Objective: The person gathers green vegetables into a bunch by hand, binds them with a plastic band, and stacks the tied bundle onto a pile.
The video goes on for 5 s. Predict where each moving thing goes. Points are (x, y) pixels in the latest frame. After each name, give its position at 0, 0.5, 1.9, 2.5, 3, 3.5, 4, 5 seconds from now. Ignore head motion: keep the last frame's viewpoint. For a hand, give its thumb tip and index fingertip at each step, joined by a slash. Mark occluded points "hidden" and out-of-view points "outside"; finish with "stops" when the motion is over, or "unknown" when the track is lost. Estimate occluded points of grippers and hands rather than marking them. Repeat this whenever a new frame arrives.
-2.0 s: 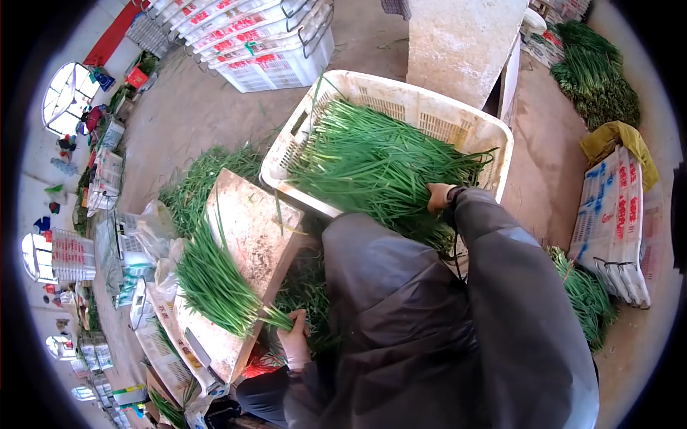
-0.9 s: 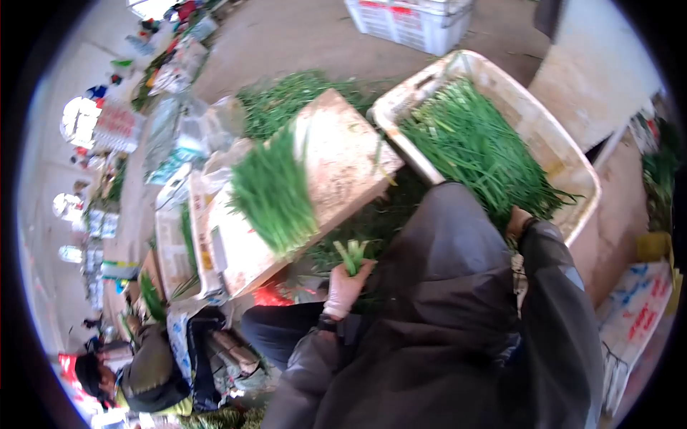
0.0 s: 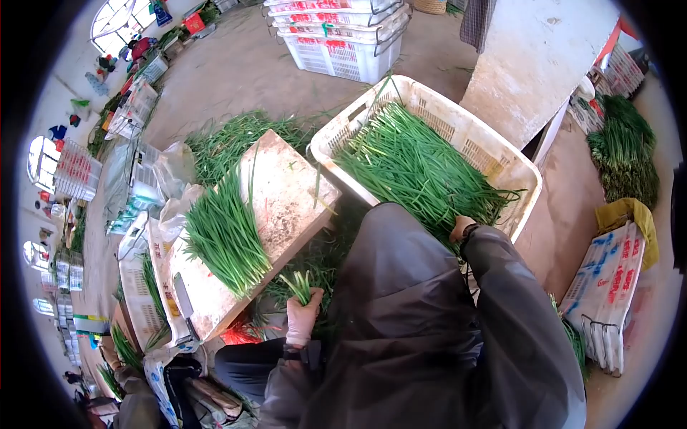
small bunch of green chives: (301, 289) (302, 284) (292, 301) (283, 297) hidden hidden hidden hidden
large bunch of green chives: (432, 204) (435, 197) (308, 251) (293, 283) (297, 279) (302, 239) (275, 259) (206, 247)
left hand: (321, 292)/(322, 294) (314, 291)/(314, 291) (321, 304)/(323, 296) (316, 301)/(314, 294) (326, 312)/(319, 293) (250, 290)/(246, 287) (326, 314)/(342, 278) (243, 269)/(231, 249)
right hand: (451, 241)/(457, 229) (461, 234)/(466, 225) (339, 289)/(343, 279) (323, 327)/(328, 322) (338, 323)/(340, 311) (350, 265)/(352, 246) (319, 292)/(323, 267) (261, 300)/(248, 256)

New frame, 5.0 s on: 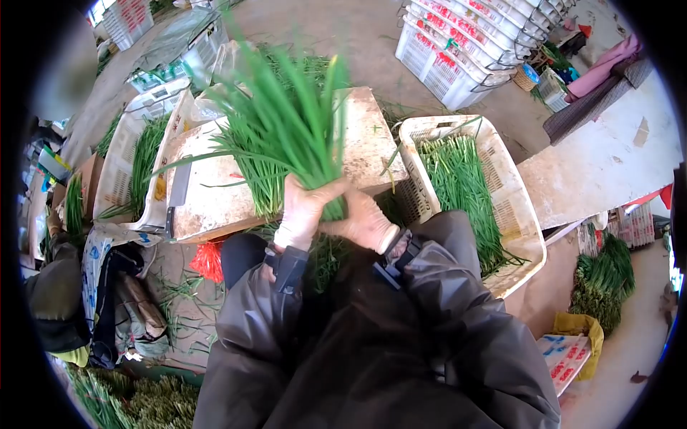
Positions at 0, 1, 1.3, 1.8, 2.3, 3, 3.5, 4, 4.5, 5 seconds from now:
large bunch of green chives: (301, 139) (357, 124) (335, 129) (308, 159) (271, 164) (266, 158) (261, 167) (286, 171) (276, 169) (276, 170)
left hand: (343, 186)/(336, 159) (366, 158)/(370, 142) (358, 149)/(354, 140) (324, 152)/(332, 142) (274, 137)/(274, 135) (274, 138)/(274, 138) (254, 138)/(253, 140) (288, 140)/(289, 138) (273, 141)/(270, 138) (270, 144)/(268, 141)
right hand: (319, 228)/(328, 178) (335, 171)/(334, 162) (341, 205)/(342, 181) (351, 211)/(359, 206) (390, 193)/(384, 191) (328, 215)/(332, 205) (368, 200)/(369, 177) (333, 218)/(327, 202) (347, 214)/(348, 190) (333, 243)/(324, 227)

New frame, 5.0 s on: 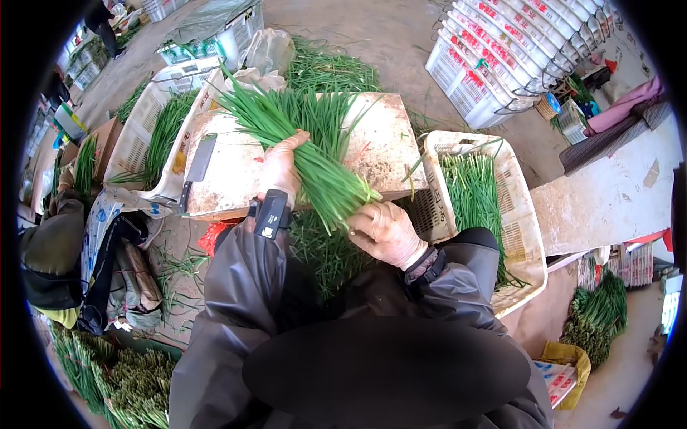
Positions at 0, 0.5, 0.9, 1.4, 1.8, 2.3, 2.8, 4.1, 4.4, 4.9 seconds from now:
large bunch of green chives: (307, 161) (302, 160) (304, 164) (304, 164) (304, 159) (306, 159) (297, 155) (343, 160) (354, 179) (318, 179)
left hand: (306, 134)/(303, 131) (297, 131)/(294, 128) (301, 133)/(301, 132) (300, 134)/(299, 133) (299, 133)/(296, 132) (309, 135)/(302, 134) (306, 137)/(295, 129) (364, 169)/(359, 160) (366, 165)/(375, 157) (327, 151)/(326, 145)
right hand: (355, 239)/(350, 222) (365, 258)/(368, 247) (365, 225)/(358, 211) (366, 225)/(360, 218) (372, 210)/(375, 206) (357, 214)/(359, 198) (374, 260)/(371, 258) (347, 227)/(346, 197) (369, 208)/(347, 199) (377, 197)/(378, 197)

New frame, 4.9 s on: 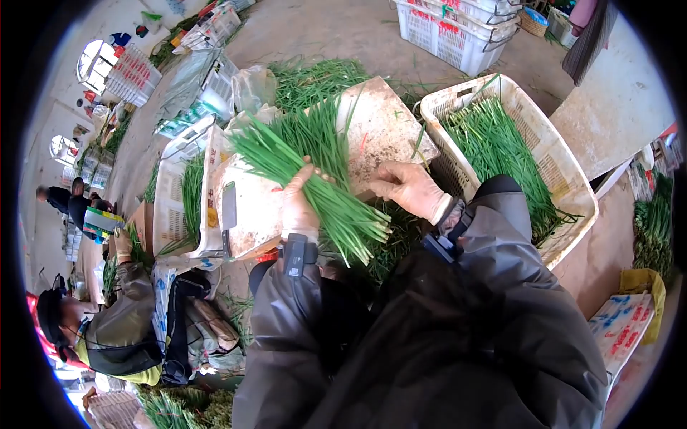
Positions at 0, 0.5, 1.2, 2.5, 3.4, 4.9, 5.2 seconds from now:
large bunch of green chives: (313, 191) (301, 198) (283, 194) (267, 199) (274, 201) (312, 184) (326, 172)
left hand: (309, 165)/(309, 159) (294, 171)/(293, 176) (260, 167)/(263, 172) (242, 179)/(239, 168) (253, 186)/(253, 169) (305, 163)/(310, 160) (324, 160)/(330, 156)
right hand: (370, 187)/(375, 186) (357, 219)/(364, 211) (373, 226)/(372, 189) (398, 248)/(389, 227) (366, 230)/(358, 216) (353, 249)/(348, 199) (354, 241)/(350, 208)

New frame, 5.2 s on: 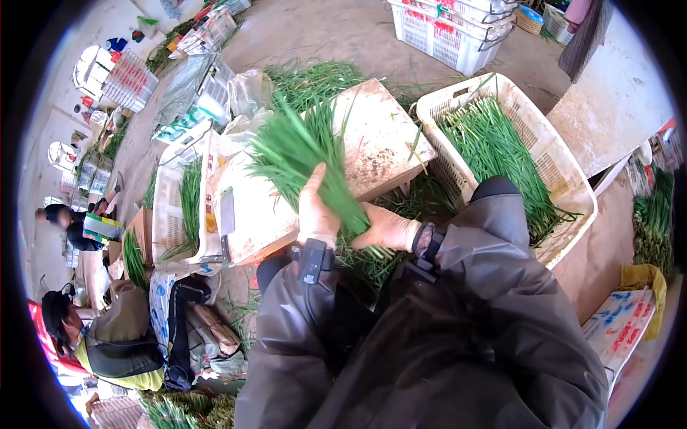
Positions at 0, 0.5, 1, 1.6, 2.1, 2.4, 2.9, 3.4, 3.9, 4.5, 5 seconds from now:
large bunch of green chives: (322, 177) (342, 188) (322, 197) (321, 176) (321, 177) (321, 171) (331, 178) (323, 173) (322, 179) (316, 181) (315, 176)
left hand: (320, 165)/(326, 160) (314, 181)/(351, 176) (309, 182)/(325, 167) (284, 177)/(326, 158) (282, 179)/(325, 158) (280, 174)/(329, 152) (292, 178)/(334, 162) (307, 179)/(336, 163) (313, 177)/(334, 162) (301, 174)/(325, 157) (302, 172)/(323, 149)
right hand: (351, 245)/(347, 212) (360, 227)/(341, 223) (355, 248)/(346, 203) (347, 202)/(343, 203) (352, 183)/(350, 196) (352, 191)/(362, 181) (361, 172)/(360, 171) (376, 154)/(375, 157) (367, 165)/(362, 163) (352, 197)/(352, 192) (351, 186)/(345, 206)

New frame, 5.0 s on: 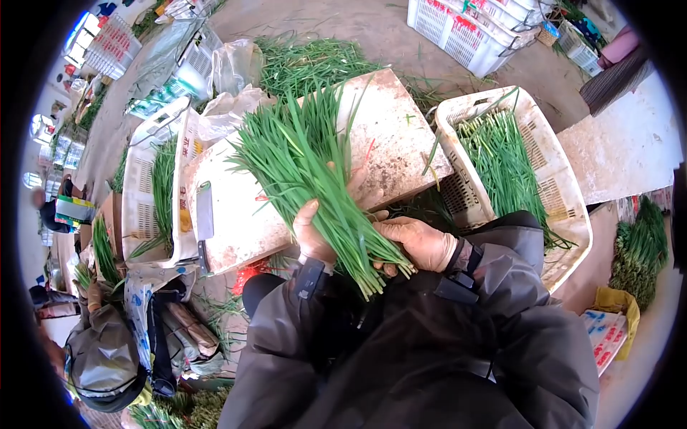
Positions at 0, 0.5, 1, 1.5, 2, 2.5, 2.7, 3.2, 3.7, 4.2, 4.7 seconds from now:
large bunch of green chives: (327, 204) (323, 203) (318, 196) (322, 207) (316, 199) (317, 199) (320, 203) (315, 204) (310, 217) (278, 237) (287, 242)
single yellowish chive leaf: hidden hidden hidden hidden hidden hidden hidden (320, 183) (337, 165) (364, 237) hidden
left hand: (314, 201)/(337, 163) (298, 199)/(321, 166) (287, 197)/(317, 163) (322, 204)/(318, 165) (310, 200)/(310, 165) (325, 198)/(316, 165) (325, 201)/(317, 166) (323, 204)/(314, 167) (320, 210)/(306, 175) (283, 228)/(265, 194) (294, 239)/(280, 198)
right hand: (374, 222)/(363, 243) (383, 228)/(392, 218) (388, 244)/(392, 243) (387, 237)/(388, 227) (383, 248)/(385, 236) (374, 269)/(373, 256) (386, 235)/(387, 224) (382, 232)/(381, 225) (387, 222)/(390, 216) (403, 249)/(407, 250) (357, 268)/(355, 259)

